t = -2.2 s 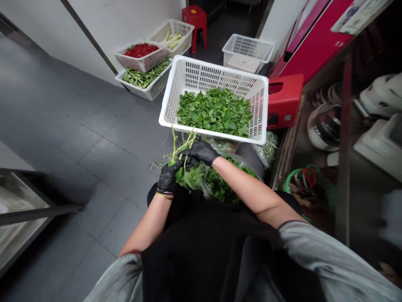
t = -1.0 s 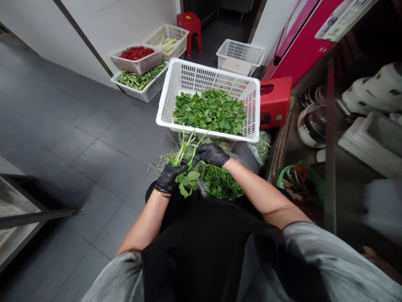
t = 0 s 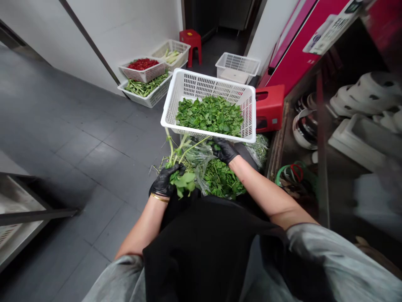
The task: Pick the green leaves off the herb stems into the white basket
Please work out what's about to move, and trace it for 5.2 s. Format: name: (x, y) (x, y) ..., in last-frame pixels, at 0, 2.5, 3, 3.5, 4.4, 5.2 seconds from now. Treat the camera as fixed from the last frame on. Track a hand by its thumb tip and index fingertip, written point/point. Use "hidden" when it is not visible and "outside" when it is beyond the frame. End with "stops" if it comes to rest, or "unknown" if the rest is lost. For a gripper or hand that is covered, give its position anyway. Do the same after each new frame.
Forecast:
bunch of leafy herb stems: (179, 168) (191, 164) (190, 164) (186, 163) (192, 161) (194, 167)
left hand: (181, 167)/(182, 166) (195, 167)/(191, 164) (188, 162)/(188, 161) (181, 156)/(182, 159) (187, 164)/(187, 162) (199, 165)/(197, 161)
right hand: (209, 141)/(210, 146) (191, 161)/(190, 160) (199, 152)/(201, 156) (199, 154)/(201, 157) (192, 153)/(189, 156) (190, 160)/(195, 161)

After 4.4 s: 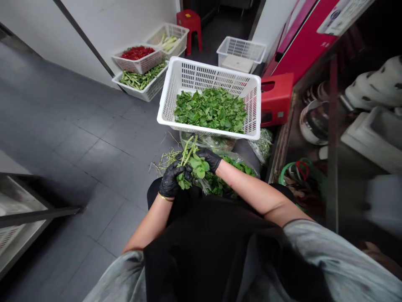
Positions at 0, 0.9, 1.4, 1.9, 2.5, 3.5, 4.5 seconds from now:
bunch of leafy herb stems: (191, 164) (193, 170) (194, 163) (195, 168) (196, 161) (214, 161) (203, 165)
left hand: (185, 168)/(185, 164) (198, 168)/(196, 162) (188, 161)/(185, 170) (194, 166)/(190, 165) (180, 157)/(176, 154) (189, 166)/(187, 164) (189, 162)/(189, 156)
right hand: (190, 156)/(187, 157) (188, 162)/(194, 162) (196, 145)/(197, 148) (190, 164)/(196, 167) (198, 150)/(199, 155) (204, 149)/(204, 155) (197, 158)/(195, 161)

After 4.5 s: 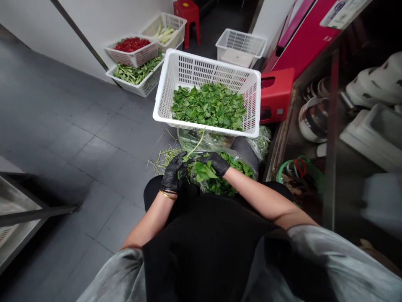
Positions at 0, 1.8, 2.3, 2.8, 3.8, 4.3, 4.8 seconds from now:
large bunch of leafy herb stems: hidden hidden (222, 170) (218, 172) (188, 181) (190, 190) (196, 196)
left hand: (187, 162)/(186, 155) (177, 151)/(182, 150) (206, 164)/(206, 162) (209, 163)/(212, 164) (190, 164)/(191, 166) (198, 185)/(196, 177) (202, 192)/(201, 184)

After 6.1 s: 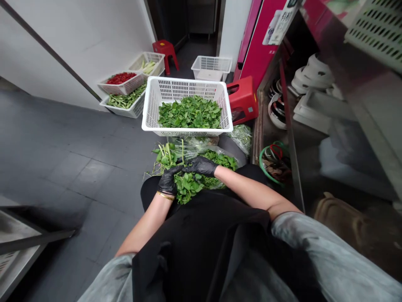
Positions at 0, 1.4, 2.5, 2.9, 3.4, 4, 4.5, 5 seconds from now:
large bunch of leafy herb stems: (178, 172) (172, 170) (166, 158) (168, 157) (163, 158) (150, 162) (171, 157) (171, 164)
left hand: (183, 167)/(184, 164) (178, 165)/(176, 164) (169, 149)/(171, 150) (169, 149)/(170, 149) (163, 148)/(164, 150) (147, 151)/(150, 150) (171, 155)/(176, 152) (176, 160)/(176, 152)
right hand: (181, 172)/(184, 173) (180, 161)/(185, 160) (180, 113)/(180, 118) (168, 147)/(169, 148) (168, 143)/(169, 146) (185, 109)/(190, 101) (165, 147)/(167, 147) unknown

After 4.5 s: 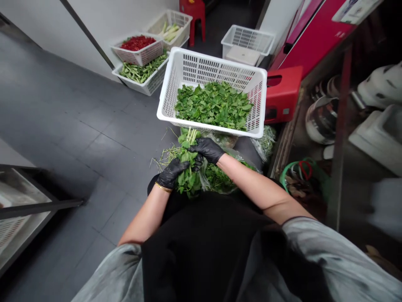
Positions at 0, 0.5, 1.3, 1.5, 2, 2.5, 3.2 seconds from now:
large bunch of leafy herb stems: (188, 161) (190, 175) (185, 167) (189, 160) (184, 145) (188, 143) (187, 147)
left hand: (190, 161)/(195, 155) (198, 173)/(197, 160) (192, 162)/(189, 157) (199, 156)/(194, 151) (187, 137)/(187, 136) (193, 140)/(191, 138) (190, 146)/(189, 144)

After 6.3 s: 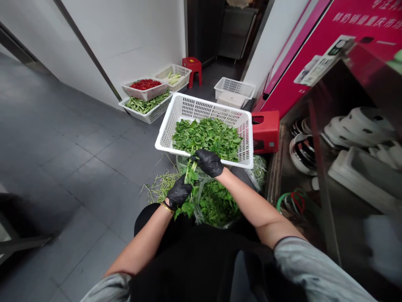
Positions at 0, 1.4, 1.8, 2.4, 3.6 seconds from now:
large bunch of leafy herb stems: (190, 181) (184, 179) (181, 180) (180, 182) (169, 183)
right hand: (195, 158)/(193, 156) (197, 153)/(198, 154) (191, 167)/(191, 159) (188, 171)/(191, 175) (201, 152)/(200, 158)

